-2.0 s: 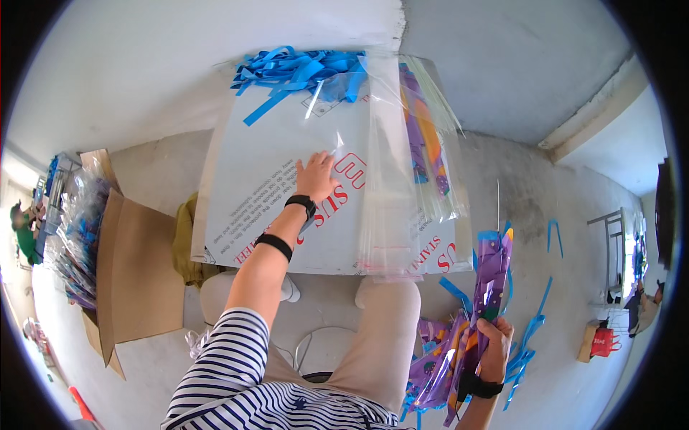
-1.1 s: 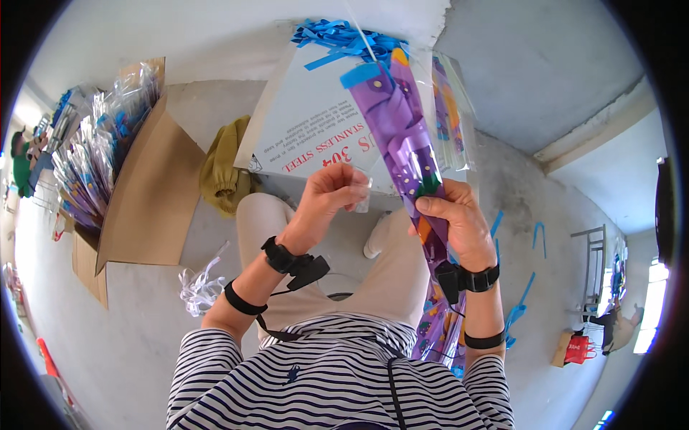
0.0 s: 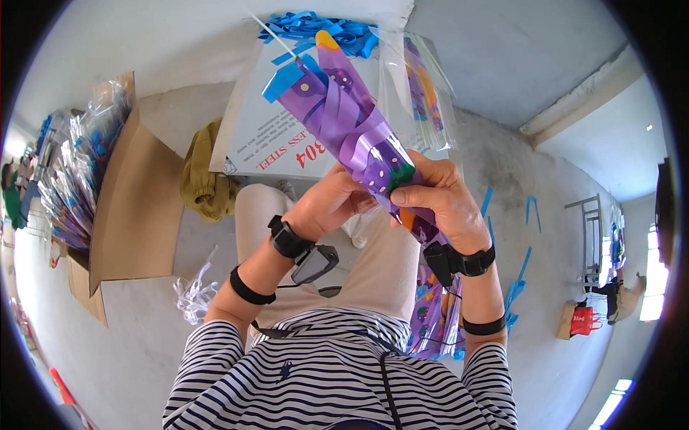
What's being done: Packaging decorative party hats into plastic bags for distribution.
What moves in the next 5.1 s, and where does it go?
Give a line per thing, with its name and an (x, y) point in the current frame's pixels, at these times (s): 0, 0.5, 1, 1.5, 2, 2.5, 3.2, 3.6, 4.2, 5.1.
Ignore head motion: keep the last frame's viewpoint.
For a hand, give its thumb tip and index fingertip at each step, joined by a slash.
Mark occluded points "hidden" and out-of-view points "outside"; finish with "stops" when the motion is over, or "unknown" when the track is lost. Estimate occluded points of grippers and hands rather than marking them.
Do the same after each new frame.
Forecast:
folded purple patterned party hat: (401, 188) (476, 150) (497, 188) (427, 183) (520, 199) (547, 206) (385, 162) (379, 172) (397, 190) (426, 237)
long clear plastic bag: (379, 177) (396, 166) (466, 186) (390, 177) (442, 192) (445, 201) (235, 51) (292, 119) (340, 167) (367, 185)
left hand: (377, 183)/(387, 170) (348, 203)/(381, 240) (256, 63)/(261, 61) (331, 131)/(367, 155) (373, 180)/(385, 207) (362, 188)/(366, 189) (260, 75)/(256, 72) (252, 104)/(242, 104) (354, 186)/(356, 187) (366, 204)/(362, 208)
right hand: (395, 196)/(384, 177) (472, 144)/(463, 142) (496, 196)/(486, 193) (426, 197)/(417, 188) (525, 193)/(506, 211) (564, 212)/(558, 207) (381, 159)/(378, 155) (374, 170)/(373, 171) (391, 188)/(388, 184) (420, 232)/(420, 235)

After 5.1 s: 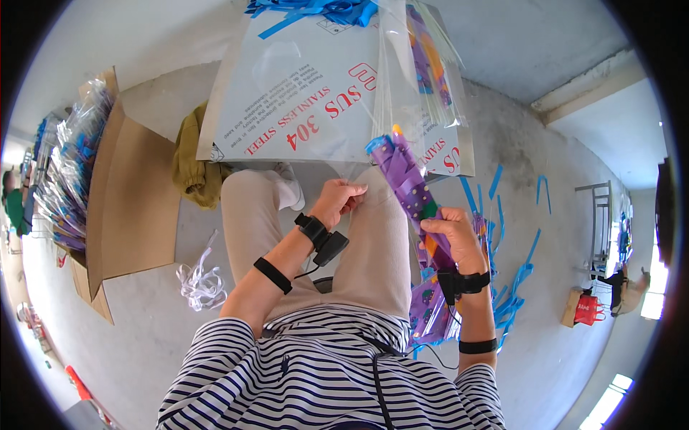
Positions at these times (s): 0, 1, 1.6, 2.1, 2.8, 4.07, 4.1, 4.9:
folded purple patterned party hat: (431, 228) (414, 240) (392, 240) (389, 242) (395, 242) (400, 243) (400, 244) (444, 242)
long clear plastic bag: (366, 167) (341, 139) (320, 123) (309, 111) (311, 110) (312, 113) (311, 112) (321, 121)
left hand: (365, 187)/(361, 192) (364, 183)/(369, 171) (362, 171)/(361, 168) (361, 169)/(357, 168) (365, 173)/(365, 166) (376, 196)/(379, 188) (380, 203)/(382, 194) (370, 214)/(361, 194)
right hand: (423, 223)/(424, 226) (406, 237)/(402, 240) (383, 242)/(381, 237) (378, 241)/(379, 236) (380, 229)/(379, 226) (387, 228)/(385, 227) (387, 228)/(385, 227) (436, 226)/(435, 223)

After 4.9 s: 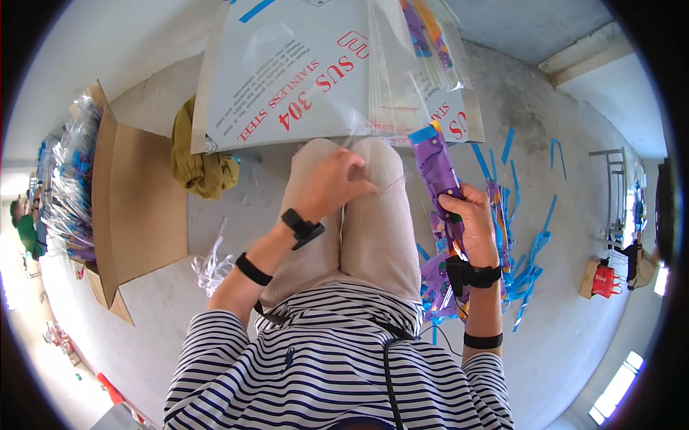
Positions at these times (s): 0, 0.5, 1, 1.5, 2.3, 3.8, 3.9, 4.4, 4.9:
folded purple patterned party hat: (452, 215) (455, 220) (451, 229) (410, 179) (358, 99) (409, 180) (405, 179) (397, 178) (381, 176)
long clear plastic bag: (307, 97) (332, 101) (325, 101) (259, 62) (243, 48) (250, 74) stops
left hand: (371, 189)/(359, 168) (390, 180)/(380, 170) (381, 171)/(371, 163) (298, 113)/(297, 101) (217, 44)/(196, 35) (309, 111)/(296, 109) (307, 111)/(295, 109) (310, 107)/(298, 105) (303, 104)/(301, 107)
right hand: (443, 197)/(441, 194) (449, 200)/(445, 198) (443, 215)/(439, 213) (399, 169)/(403, 165) (338, 92)/(342, 96) (380, 166)/(383, 165) (377, 164)/(381, 165) (371, 160)/(375, 160) (356, 158)/(358, 159)

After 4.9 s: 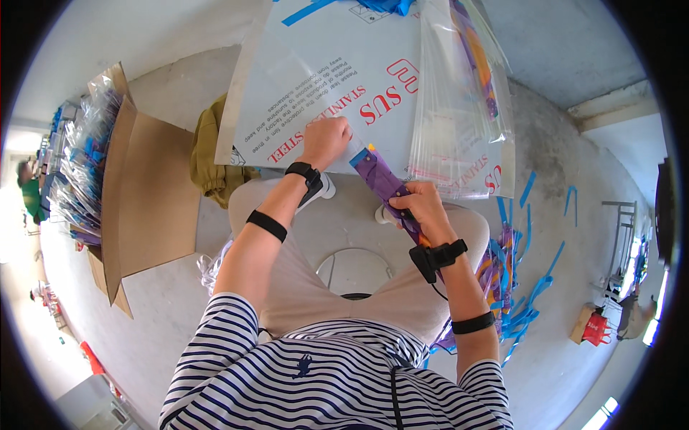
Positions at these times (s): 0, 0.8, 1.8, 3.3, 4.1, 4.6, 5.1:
folded purple patterned party hat: (415, 224) (447, 231) (427, 231) (409, 223) (400, 227) (393, 231) (395, 234)
long clear plastic bag: (293, 86) (293, 85) (303, 100) (301, 121) (290, 129) (289, 135) (293, 138)
left hand: (345, 130)/(342, 132) (342, 134)/(341, 136) (354, 157)/(362, 150) (350, 184)/(346, 188) (339, 178)/(345, 177) (351, 178)/(356, 177) (348, 197)/(351, 199)
right hand: (393, 201)/(394, 202) (420, 207)/(418, 197) (403, 210)/(398, 196) (391, 202)/(388, 194) (378, 206)/(376, 202) (371, 211)/(370, 206) (371, 210)/(371, 209)

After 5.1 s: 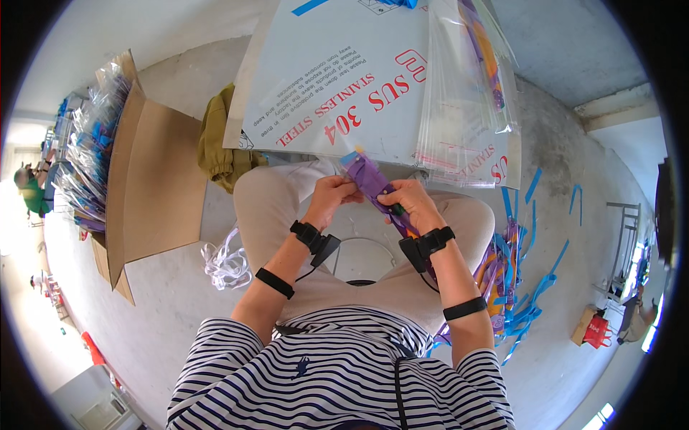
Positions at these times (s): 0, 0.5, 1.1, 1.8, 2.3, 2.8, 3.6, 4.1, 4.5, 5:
folded purple patterned party hat: (402, 220) (396, 218) (394, 219) (400, 206) (401, 213) (401, 221) (400, 220) (400, 219) (399, 214) (384, 211)
long clear plastic bag: (301, 124) (302, 128) (301, 130) (312, 120) (319, 121) (322, 124) (327, 120) (333, 117) (338, 115) (324, 120)
left hand: (355, 183)/(358, 186) (359, 207)/(364, 206) (357, 166)/(361, 162) (373, 170)/(372, 163) (371, 171)/(373, 164) (371, 173)/(374, 173) (362, 180)/(358, 188) (363, 186)/(359, 189) (369, 190)/(364, 193) (362, 167)/(369, 165)
right hand: (378, 196)/(378, 195) (374, 197)/(377, 195) (392, 211)/(395, 212) (429, 246)/(428, 247) (418, 197)/(406, 210) (399, 204)/(395, 214) (394, 203)/(397, 213) (397, 202)/(397, 213) (396, 196)/(399, 208) (379, 193)/(384, 203)

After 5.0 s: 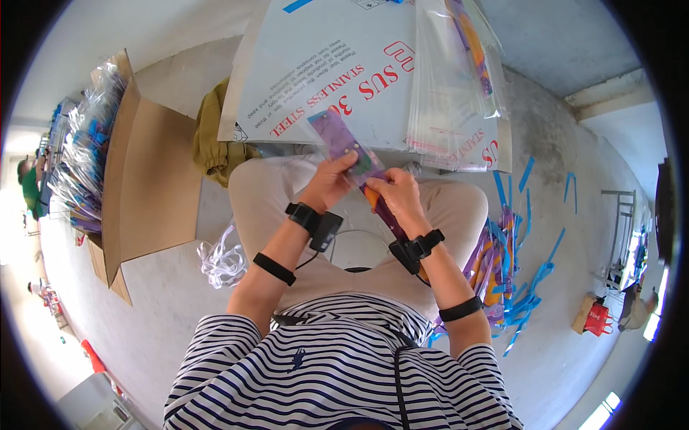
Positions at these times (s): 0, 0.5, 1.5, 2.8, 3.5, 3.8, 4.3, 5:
folded purple patterned party hat: (377, 196) (365, 177) (327, 110) (300, 75) (299, 63) stops
long clear plastic bag: (314, 110) (311, 112) (319, 107) (302, 79) (304, 70) (302, 66) (309, 69) (308, 74)
left hand: (353, 153)/(360, 151) (362, 153)/(370, 150) (381, 166)/(388, 165) (364, 146)/(370, 145) (343, 130)/(335, 105) (359, 125)/(348, 91) (359, 127)/(347, 92) (357, 157)/(359, 159)
right hand: (371, 178)/(376, 188) (384, 189)/(381, 199) (397, 193)/(392, 202) (400, 174)/(401, 170) (378, 144)/(379, 144) (382, 143)/(383, 144) (394, 151)/(394, 155) (377, 157)/(376, 157)

